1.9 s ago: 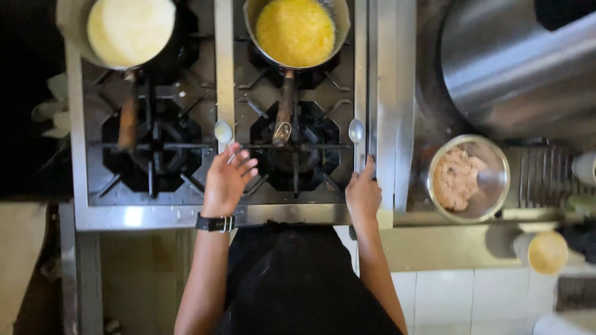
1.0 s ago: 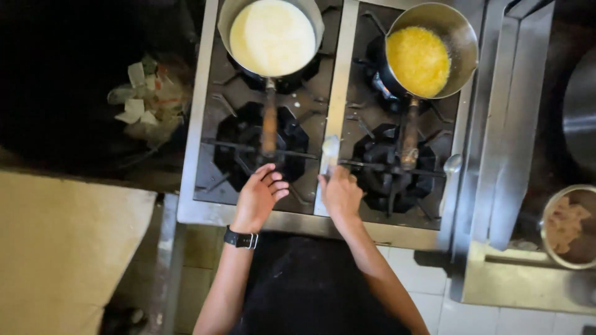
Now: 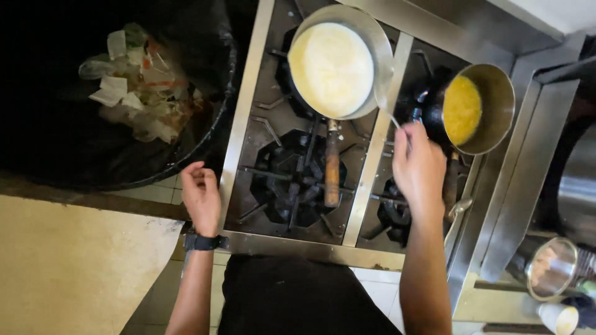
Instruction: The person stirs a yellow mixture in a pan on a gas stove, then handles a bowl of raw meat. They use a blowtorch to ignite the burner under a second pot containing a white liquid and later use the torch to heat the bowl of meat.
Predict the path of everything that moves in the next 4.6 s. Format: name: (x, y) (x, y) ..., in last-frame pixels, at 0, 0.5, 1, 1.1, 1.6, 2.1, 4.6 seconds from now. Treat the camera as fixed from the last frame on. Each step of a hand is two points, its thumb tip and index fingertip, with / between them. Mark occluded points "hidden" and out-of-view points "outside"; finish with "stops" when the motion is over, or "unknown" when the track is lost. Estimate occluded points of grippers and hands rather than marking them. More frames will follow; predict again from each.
metal spoon: (387, 110) (338, 61) (356, 90) (368, 76) (307, 64) (360, 54) hidden
left hand: (207, 172)/(200, 165) (219, 172)/(207, 165) (221, 172)/(210, 165) (221, 173)/(209, 165) (220, 173)/(209, 165) (218, 173)/(209, 166) (291, 244)/(295, 247)
right hand: (398, 133)/(401, 135) (344, 67)/(347, 68) (374, 86)/(378, 89) (391, 71)/(394, 75) (336, 75)/(325, 77) (384, 60)/(383, 73) (349, 29)/(367, 28)

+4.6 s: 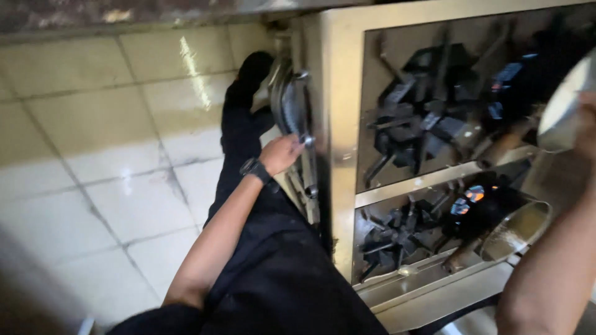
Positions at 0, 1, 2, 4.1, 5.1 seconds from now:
left hand: (303, 145)/(296, 150) (302, 148)/(299, 145) (305, 152)/(302, 144) (312, 236)/(307, 234) (332, 120)/(335, 116)
right hand: (578, 97)/(595, 113) (571, 147)/(564, 138) unknown

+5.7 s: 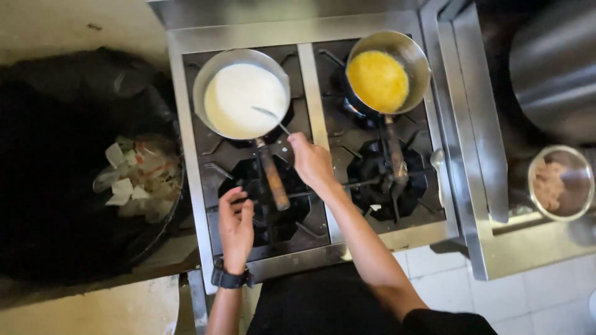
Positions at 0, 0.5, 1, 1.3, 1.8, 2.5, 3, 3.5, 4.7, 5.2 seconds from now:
metal spoon: (273, 118) (285, 144) (409, 216) (445, 212) (511, 246) (568, 179) (542, 165) (542, 165) (542, 165) hidden
left hand: (246, 203)/(238, 191) (387, 221)/(386, 196) (377, 139)/(385, 118) (347, 145)/(351, 113) (331, 128)/(338, 102) (452, 170)/(458, 161) (509, 224)/(512, 220) outside outside outside
right hand: (295, 143)/(291, 139) (307, 170)/(299, 171) (437, 242)/(428, 241) (476, 240)/(464, 240) (529, 271)/(511, 276) (585, 208)/(576, 199) outside outside outside outside

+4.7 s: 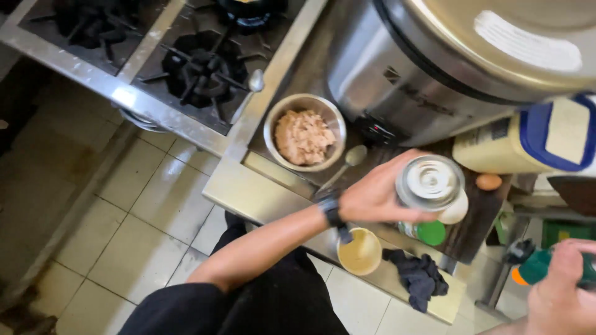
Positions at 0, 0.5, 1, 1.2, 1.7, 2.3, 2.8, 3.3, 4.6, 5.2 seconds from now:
butane gas canister: (428, 186) (200, 214) (108, 204) (97, 204) (90, 146) (21, 130) (61, 116) (182, 66) (185, 40) (182, 35)
green blowtorch head: (545, 265) (149, 146) outside outside outside outside (63, 41) (211, 36) (217, 20) (213, 15)
left hand: (430, 218)/(438, 160) (160, 240)/(182, 182) (49, 208)/(73, 160) (45, 186)/(70, 140) (27, 118)/(45, 102) outside (33, 81)/(77, 80) (189, 48)/(197, 51) (196, 29)/(202, 37) (189, 20)/(199, 31)
right hand: (572, 246)/(563, 247) (116, 173)/(154, 150) outside outside outside outside (85, 63)/(86, 86) (220, 56)/(215, 71) (213, 30)/(217, 46) (210, 30)/(215, 44)

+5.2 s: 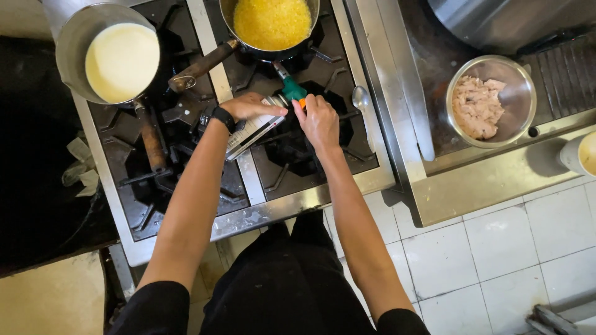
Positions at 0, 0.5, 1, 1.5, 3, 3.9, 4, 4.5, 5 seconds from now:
butane gas canister: (254, 128) (254, 128) (251, 129) (251, 131) (283, 196) (367, 233) (369, 231) (382, 210) (394, 217)
green blowtorch head: (292, 87) (290, 88) (288, 88) (288, 90) (315, 158) (381, 186) (378, 182) (372, 160) (384, 166)
left hand: (288, 113)/(273, 111) (286, 112)/(271, 107) (280, 112)/(268, 106) (274, 111)/(266, 109) (306, 196)/(304, 165) (292, 217)/(289, 217) (294, 215)/(291, 217) (296, 210)/(294, 211) (287, 211)/(300, 207)
right hand: (292, 102)/(309, 110) (292, 104)/(308, 109) (291, 105)/(306, 109) (290, 106)/(305, 110) (310, 205)/(325, 187) (348, 231)/(385, 217) (350, 230)/(385, 212) (368, 216)/(394, 189) (377, 218)/(402, 191)

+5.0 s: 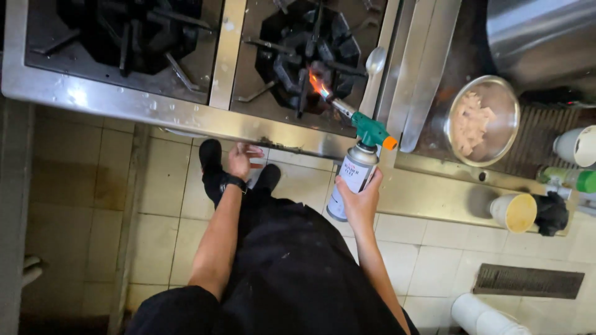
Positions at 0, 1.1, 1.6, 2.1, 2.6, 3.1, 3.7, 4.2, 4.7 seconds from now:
saucepan of white liquid: outside outside outside outside outside outside (242, 19) (307, 41) (314, 42)
butane gas canister: (352, 183) (330, 179) (310, 172) (315, 181) (320, 180) (342, 196) (356, 208) (364, 215) (369, 221)
green blowtorch head: (369, 129) (352, 126) (327, 115) (334, 128) (340, 126) (363, 142) (377, 153) (388, 165) (394, 170)
left hand: (238, 141)/(254, 145) outside outside (108, 1)/outside (129, 75)/(117, 54) (166, 120)/(152, 93) (227, 147)/(221, 117) (257, 151)/(251, 122) (254, 149)/(252, 118)
right hand: (336, 176)/(371, 163) (313, 172)/(355, 166) (292, 165)/(336, 156) (297, 175)/(337, 166) (302, 175)/(343, 164) (327, 191)/(364, 180) (342, 203)/(376, 191) (350, 212)/(384, 200) (356, 216)/(388, 206)

